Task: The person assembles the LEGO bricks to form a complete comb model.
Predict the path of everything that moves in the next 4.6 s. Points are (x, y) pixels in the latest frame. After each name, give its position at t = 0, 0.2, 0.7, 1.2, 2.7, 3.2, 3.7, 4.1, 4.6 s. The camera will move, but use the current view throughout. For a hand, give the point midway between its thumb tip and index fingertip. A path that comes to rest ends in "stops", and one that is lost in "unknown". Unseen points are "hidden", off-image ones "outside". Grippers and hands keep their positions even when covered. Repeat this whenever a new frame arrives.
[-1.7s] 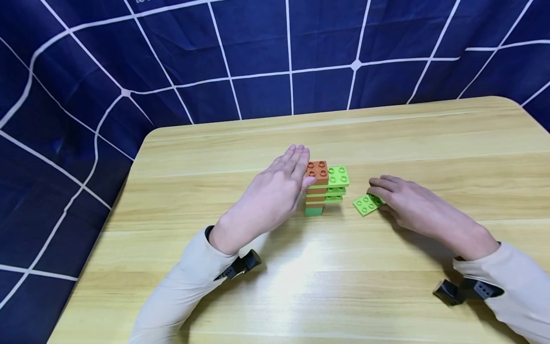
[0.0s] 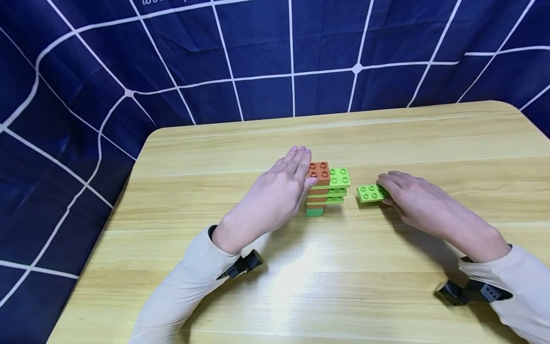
lime green 2x4 LEGO plate: (376, 193) (376, 192) (375, 190) (376, 180) (363, 159) (349, 158) (341, 156) (333, 162) (328, 166)
right hand: (391, 192) (392, 191) (392, 189) (392, 179) (380, 159) (365, 156) (358, 155) (351, 160) (346, 164)

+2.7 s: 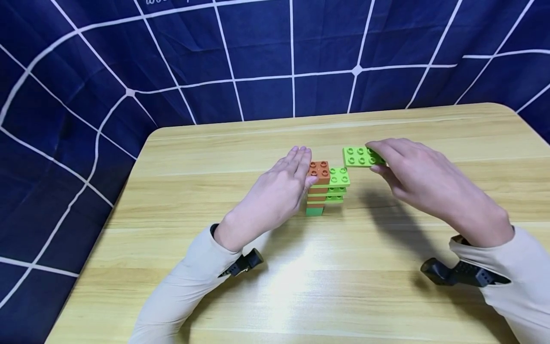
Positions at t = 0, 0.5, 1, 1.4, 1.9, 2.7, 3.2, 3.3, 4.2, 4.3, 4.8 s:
lime green 2x4 LEGO plate: (364, 157) (350, 155) (343, 154) (335, 160) (331, 164) stops
right hand: (380, 158) (366, 155) (359, 154) (352, 158) (347, 162) (350, 162) (349, 162) (349, 162) (348, 160) stops

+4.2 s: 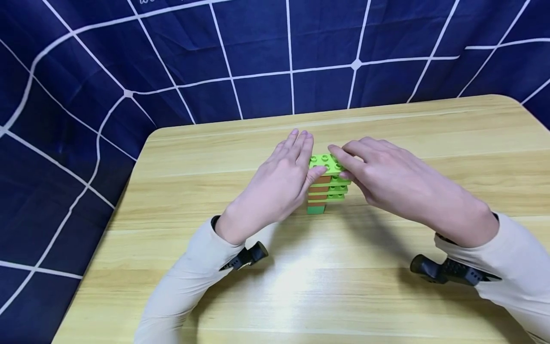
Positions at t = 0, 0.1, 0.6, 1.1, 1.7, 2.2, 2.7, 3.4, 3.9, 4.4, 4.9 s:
lime green 2x4 LEGO plate: (330, 164) (330, 164) (329, 164) (328, 164) (327, 164) (328, 164) (327, 153) (328, 150) (325, 146) (324, 147) (321, 170)
orange and green LEGO comb assembly: (321, 193) (321, 193) (321, 192) (320, 191) (320, 191) (321, 192) (321, 183) (319, 183) (319, 181) (320, 187) (317, 207)
right hand: (346, 160) (347, 161) (343, 158) (340, 156) (338, 157) (339, 156) (341, 147) (339, 173) (344, 169) (341, 172) (337, 190)

